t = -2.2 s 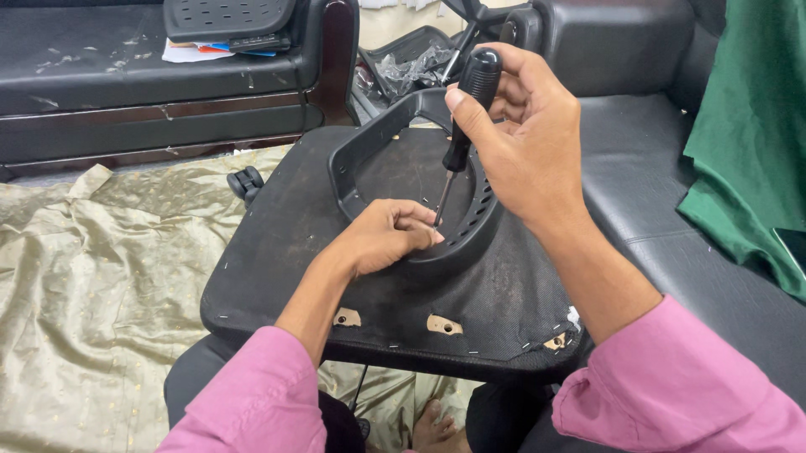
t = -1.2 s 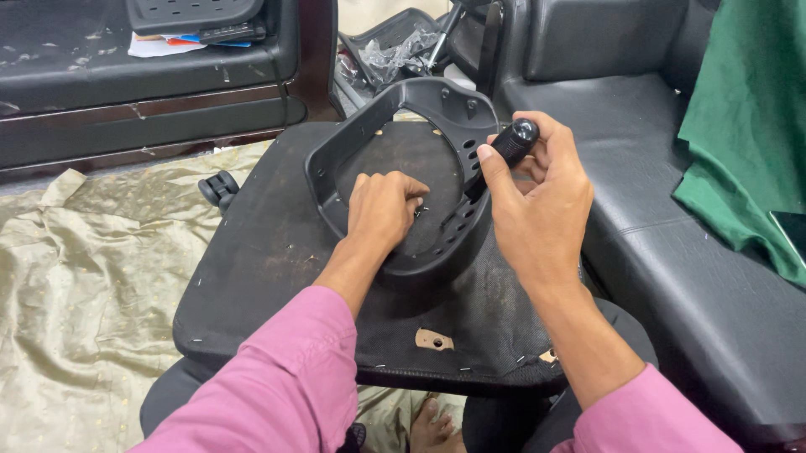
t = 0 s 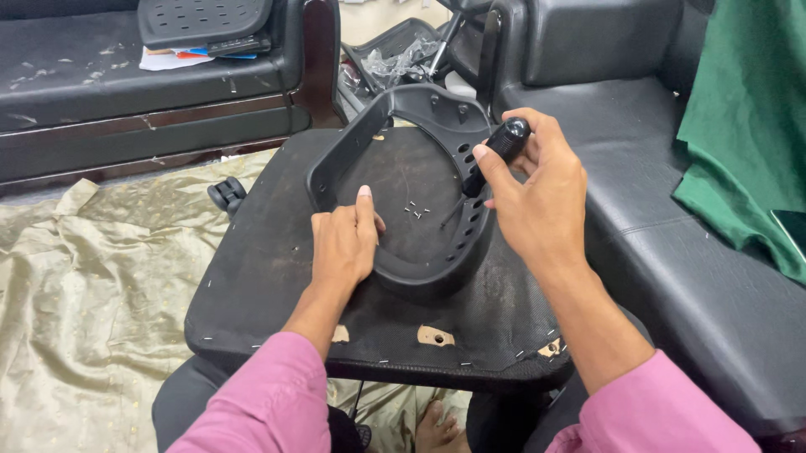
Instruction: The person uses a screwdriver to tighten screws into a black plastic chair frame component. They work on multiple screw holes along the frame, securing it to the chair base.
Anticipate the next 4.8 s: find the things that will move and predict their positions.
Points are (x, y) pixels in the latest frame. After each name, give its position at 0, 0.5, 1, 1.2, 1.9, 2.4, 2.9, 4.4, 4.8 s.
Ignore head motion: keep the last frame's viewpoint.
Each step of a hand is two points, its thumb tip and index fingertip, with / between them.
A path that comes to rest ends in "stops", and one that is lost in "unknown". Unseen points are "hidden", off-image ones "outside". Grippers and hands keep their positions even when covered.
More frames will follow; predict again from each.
black-handled screwdriver: (482, 170) (418, 165) (376, 171) (375, 176) (370, 178) (362, 182) (379, 180) (385, 177) (371, 175)
black plastic chair frame: (403, 186) (394, 192) (389, 198) (400, 205) (403, 204) (405, 207) (402, 207) stops
left hand: (366, 192)/(379, 236) (355, 212)/(364, 214) (358, 211)/(370, 211) (384, 214)/(390, 219) (402, 210)/(399, 220) (410, 215)/(409, 215) (410, 216)/(405, 217) (394, 215)/(394, 218) (399, 213)/(392, 224)
right hand: (477, 150)/(506, 117) (407, 134)/(434, 83) (355, 144)/(375, 91) (350, 145)/(359, 91) (338, 141)/(342, 94) (355, 154)/(349, 113) (348, 132)/(369, 98) (364, 121)/(374, 104) (354, 120)/(352, 106)

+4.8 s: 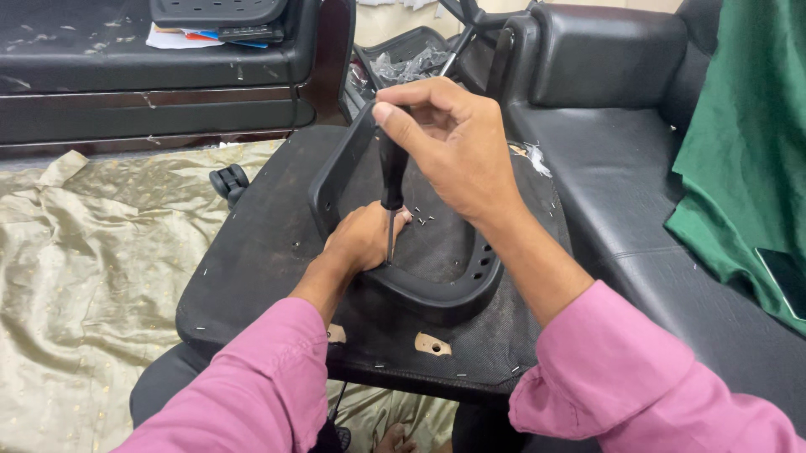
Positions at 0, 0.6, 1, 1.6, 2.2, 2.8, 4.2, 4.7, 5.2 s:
black-handled screwdriver: (393, 172) (412, 177) (399, 184) (397, 177) (402, 181) (385, 176) (405, 183) (412, 180) (393, 181)
right hand: (384, 116)/(383, 102) (397, 122)/(412, 94) (383, 133)/(404, 102) (398, 110)/(385, 100) (384, 114)/(398, 105) (377, 127)/(373, 110) (392, 123)/(412, 109) (412, 124)/(413, 95) (384, 138)/(389, 105)

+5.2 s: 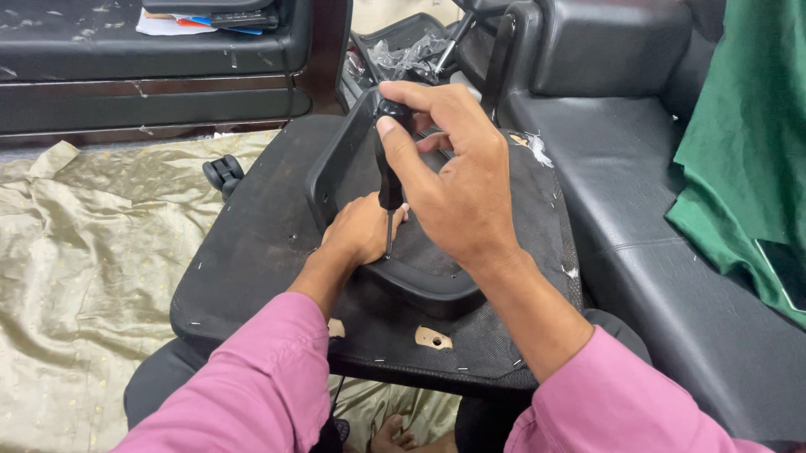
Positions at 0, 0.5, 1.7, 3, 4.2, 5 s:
black-handled screwdriver: (390, 174) (391, 179) (413, 165) (469, 153) (485, 183) (463, 166)
right hand: (380, 128)/(384, 93) (369, 137)/(389, 100) (398, 152)/(423, 78) (461, 133)/(506, 79) (485, 166)/(523, 127) (459, 146)/(481, 94)

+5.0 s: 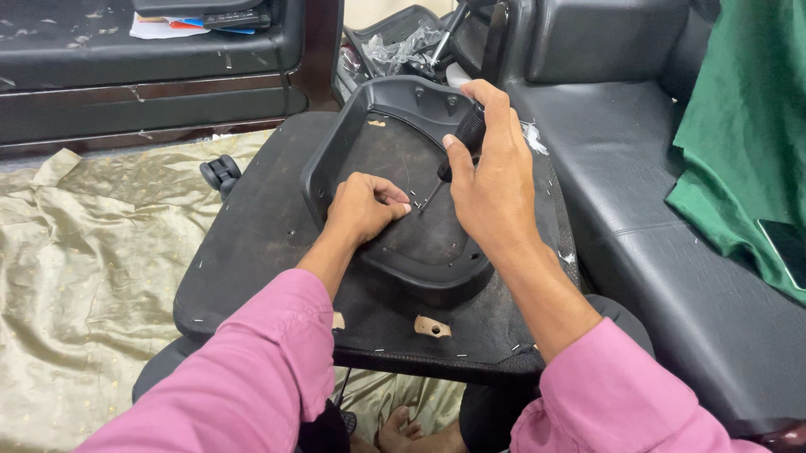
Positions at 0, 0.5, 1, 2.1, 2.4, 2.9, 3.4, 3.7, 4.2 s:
black-handled screwdriver: (453, 159) (456, 159) (451, 159) (335, 155) (332, 155) (317, 158) (323, 153) (336, 154) (348, 155)
black plastic chair frame: (402, 186) (402, 186) (401, 190) (410, 200) (414, 201) (414, 200) (407, 198) (414, 201) (414, 201)
left hand: (406, 210)/(404, 202) (391, 184)/(386, 175) (328, 179)/(308, 149) (296, 173)/(340, 219) (303, 179)/(342, 214) (304, 177)/(344, 216) (302, 179)/(341, 220) (301, 144)/(303, 129) (359, 171)/(333, 150)
right hand: (449, 138)/(468, 85) (456, 142)/(477, 87) (442, 140)/(456, 78) (310, 130)/(323, 67) (304, 134)/(319, 72) (291, 133)/(279, 73) (301, 107)/(294, 72) (317, 83)/(315, 66) (317, 82)/(323, 68)

